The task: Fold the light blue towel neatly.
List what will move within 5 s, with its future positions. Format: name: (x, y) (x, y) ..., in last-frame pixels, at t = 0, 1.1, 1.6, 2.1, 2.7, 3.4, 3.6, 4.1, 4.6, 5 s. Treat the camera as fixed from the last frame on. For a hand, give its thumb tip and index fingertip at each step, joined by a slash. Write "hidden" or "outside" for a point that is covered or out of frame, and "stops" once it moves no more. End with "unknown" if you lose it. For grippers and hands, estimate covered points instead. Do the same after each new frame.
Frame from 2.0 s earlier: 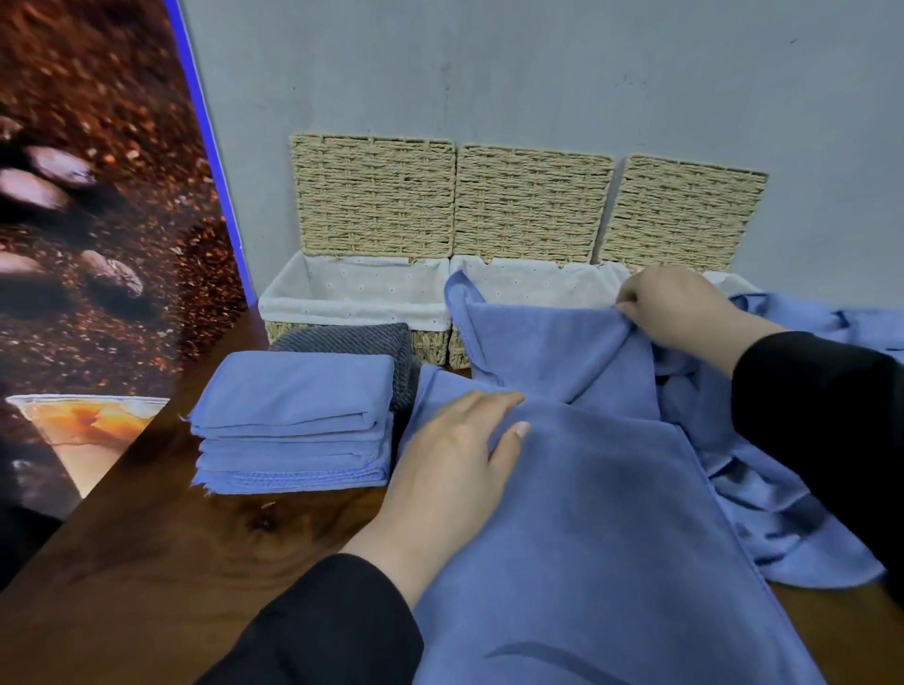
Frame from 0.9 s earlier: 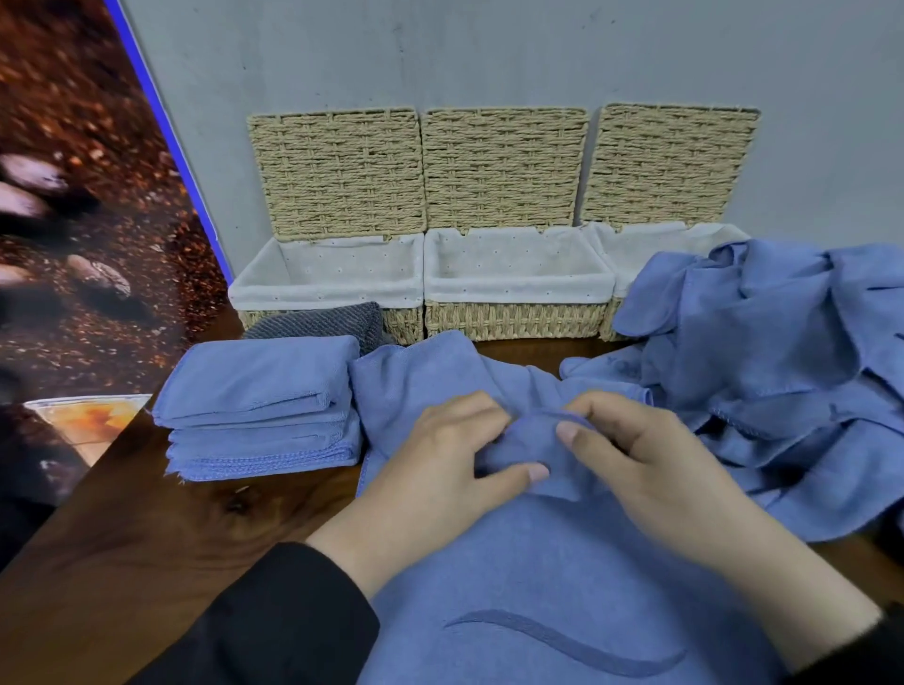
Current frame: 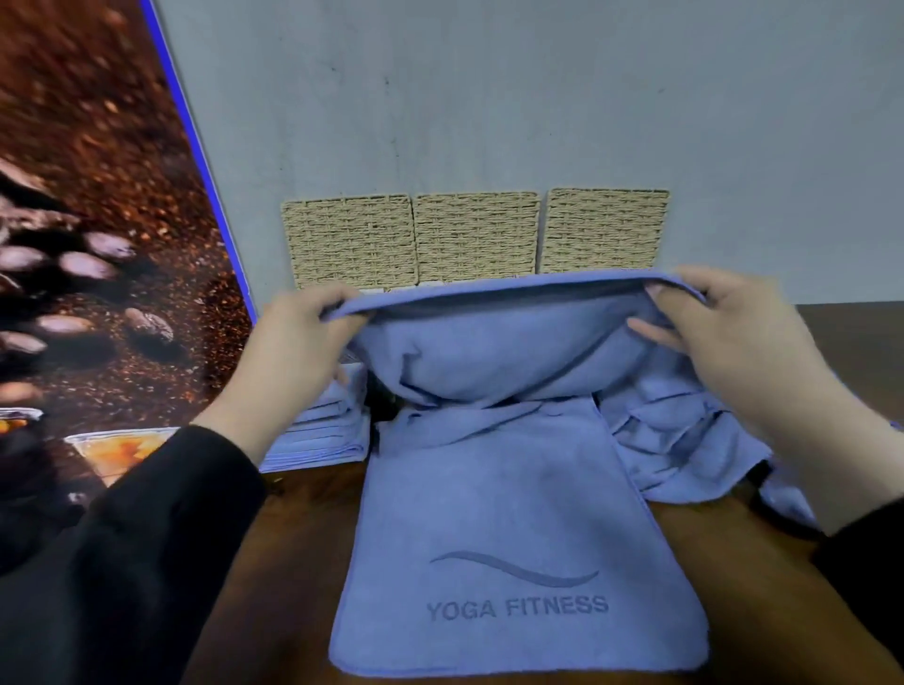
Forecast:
light blue towel with logo: (508, 452) (494, 494) (494, 509) (497, 517) (461, 504) (380, 498) (394, 464) (520, 487) (497, 610) (493, 588)
left hand: (359, 314)/(374, 321) (374, 523)/(402, 505) (358, 608)/(389, 593) (369, 664)/(383, 625) (505, 579)/(505, 564) (250, 395)/(275, 425) (186, 337)/(228, 358) (180, 293)/(219, 336) (420, 486)/(423, 441) (459, 583)/(458, 512)
right hand: (649, 285)/(633, 308) (605, 528)/(601, 541) (647, 596)/(638, 603) (679, 667)/(653, 622) (505, 565)/(495, 560) (585, 494)/(608, 518) (649, 422)/(649, 447) (791, 250)/(747, 296) (550, 486)/(547, 444) (544, 579)/(524, 505)

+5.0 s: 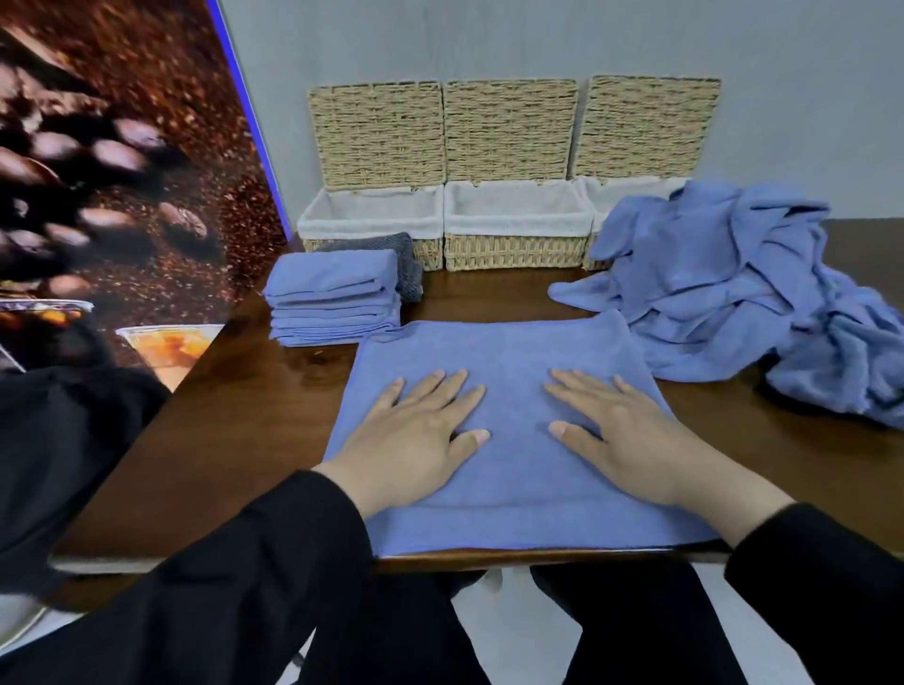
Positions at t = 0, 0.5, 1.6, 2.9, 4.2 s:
light blue towel with logo: (511, 438) (500, 412) (501, 408) (490, 415) (477, 416)
left hand: (482, 430)/(482, 380) (509, 506)/(498, 497) (354, 444)/(360, 452) (334, 356)/(329, 374) (447, 375)/(454, 382)
right hand: (559, 423)/(542, 377) (566, 510)/(571, 508) (653, 442)/(661, 452) (628, 345)/(616, 348) (508, 347)/(519, 373)

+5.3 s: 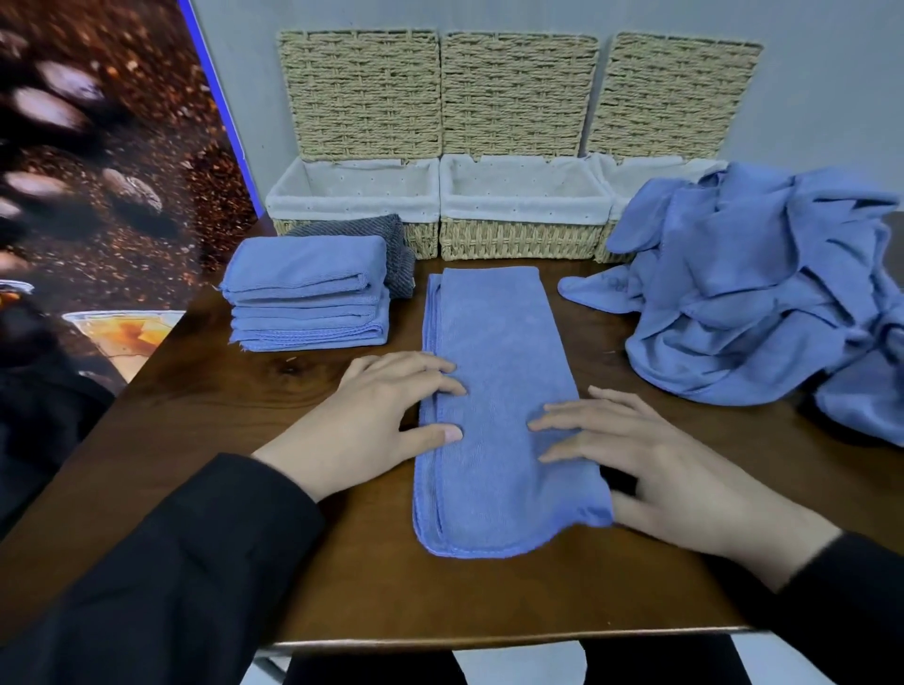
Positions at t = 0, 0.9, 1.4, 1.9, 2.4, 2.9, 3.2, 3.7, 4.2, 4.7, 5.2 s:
light blue towel with logo: (497, 410) (517, 364) (508, 358) (507, 369) (509, 354) (506, 356) (508, 363) (514, 358) (511, 337) (388, 222) (331, 216)
left hand: (461, 430)/(468, 395) (456, 334)/(476, 342) (484, 339)/(491, 317) (494, 381)/(489, 326) (498, 423)/(502, 351) (474, 338)/(460, 320) (463, 341)/(484, 324) (500, 392)/(495, 318) (479, 324)/(448, 256) (331, 165)/(309, 141) (288, 197)/(280, 184)
right hand: (562, 489)/(536, 460) (558, 317)/(562, 344) (542, 307)/(521, 294) (530, 355)/(503, 319) (557, 370)/(534, 336) (553, 354)/(554, 318) (560, 354)/(533, 333) (534, 400)/(523, 318) (553, 301)/(555, 299) (427, 208)/(462, 132) (354, 194)/(372, 183)

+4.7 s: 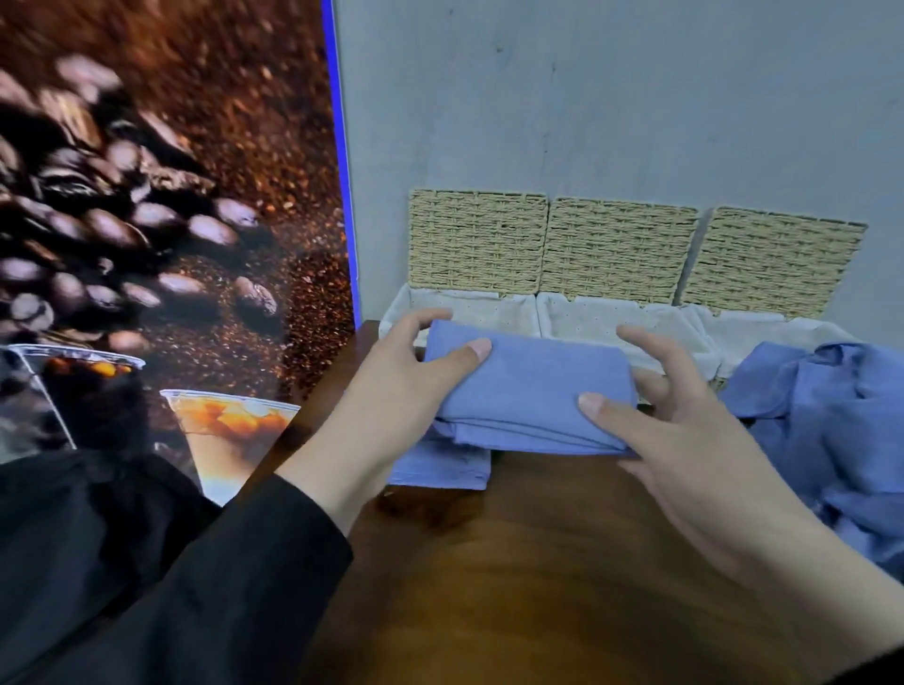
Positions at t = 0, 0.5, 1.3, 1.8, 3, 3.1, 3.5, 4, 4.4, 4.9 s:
light blue towel with logo: (530, 391) (440, 349) stops
light blue towel with logo: (840, 445) (840, 445) (840, 445) (840, 445) (718, 597) (698, 597) (698, 605) (706, 604) (710, 610) (697, 580)
left hand: (484, 336)/(460, 307) (406, 331)/(398, 315) (652, 461)/(659, 453) (756, 535)/(733, 492) (625, 465)/(609, 435) (617, 496)/(600, 455) (614, 452)/(602, 422) (619, 438)/(623, 458) (628, 436)/(625, 450) (586, 396)/(576, 356)
right hand: (585, 395)/(614, 318) (468, 334)/(481, 322) (678, 495)/(648, 484) outside (688, 460)/(675, 455) (667, 496)/(669, 486) (676, 495)/(671, 501) (694, 517)/(704, 519) (678, 542)/(698, 518) (774, 442)/(765, 466)

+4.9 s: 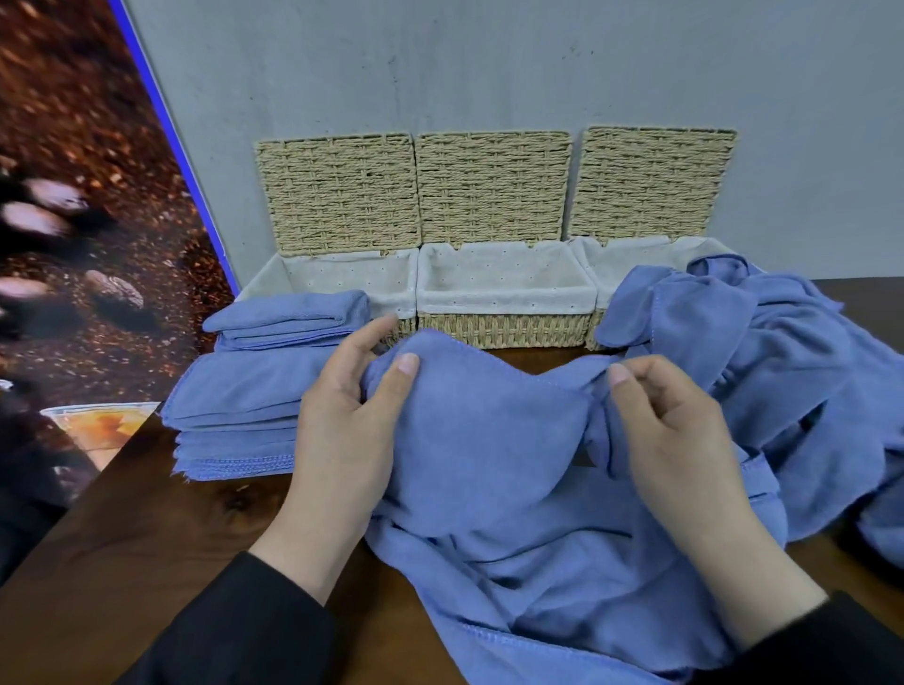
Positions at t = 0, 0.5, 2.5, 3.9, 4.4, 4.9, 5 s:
light blue towel with logo: (544, 523) (543, 520) (520, 403) (516, 391) (510, 390) (525, 486) (519, 506)
left hand: (411, 351)/(398, 308) (388, 345)/(405, 319) (378, 403)/(400, 404) (433, 388)/(458, 399) (381, 391)/(407, 394) (347, 440)/(352, 499) (355, 491)/(350, 560)
right hand: (616, 369)/(608, 395) (611, 407)/(583, 369) (629, 378)/(630, 379) (546, 462)/(551, 467) (663, 399)/(657, 388) (734, 518)/(718, 566) (729, 557)/(698, 583)

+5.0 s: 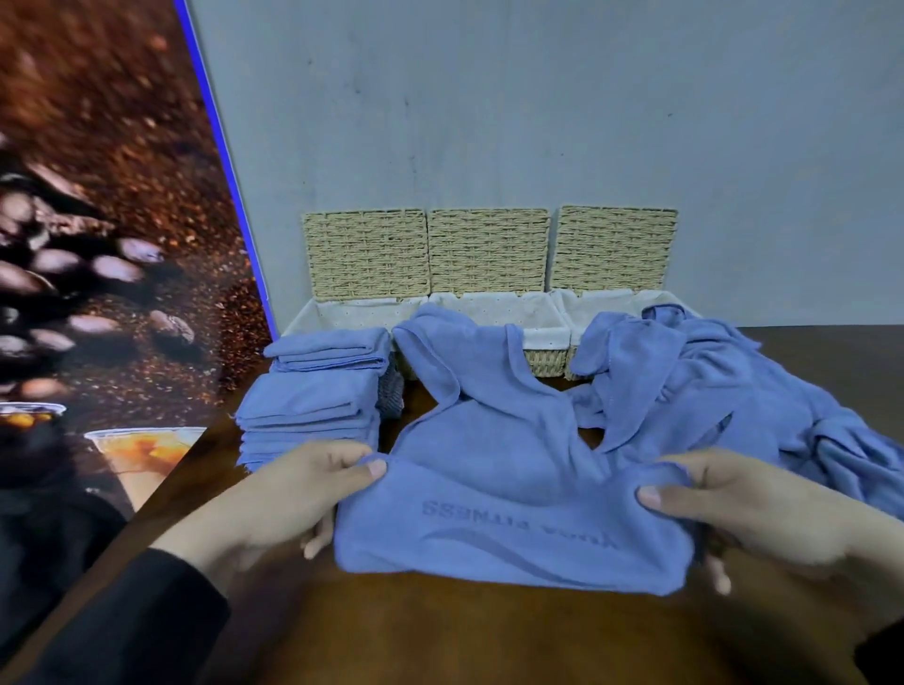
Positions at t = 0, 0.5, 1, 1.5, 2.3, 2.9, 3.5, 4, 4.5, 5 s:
light blue towel with logo: (501, 473) (493, 299) (501, 503) (501, 514) (517, 458) (507, 459) (517, 492) (512, 503) (513, 497) (518, 496)
left hand: (388, 458)/(385, 502) (323, 222)/(359, 230) (370, 541)/(375, 557) (437, 554)/(439, 548) (463, 421)/(471, 405) (475, 396)/(465, 355) (482, 430)/(490, 431) (483, 442)/(490, 415) (490, 418)/(494, 421) (497, 446)/(500, 435)
right hand: (635, 494)/(622, 521) (686, 260)/(685, 290) (613, 550)/(619, 570) (559, 548)/(559, 551) (508, 326)/(524, 345) (533, 398)/(534, 407) (527, 405)/(568, 435) (515, 450)/(558, 461) (527, 448)/(503, 445) (513, 438)/(517, 402)

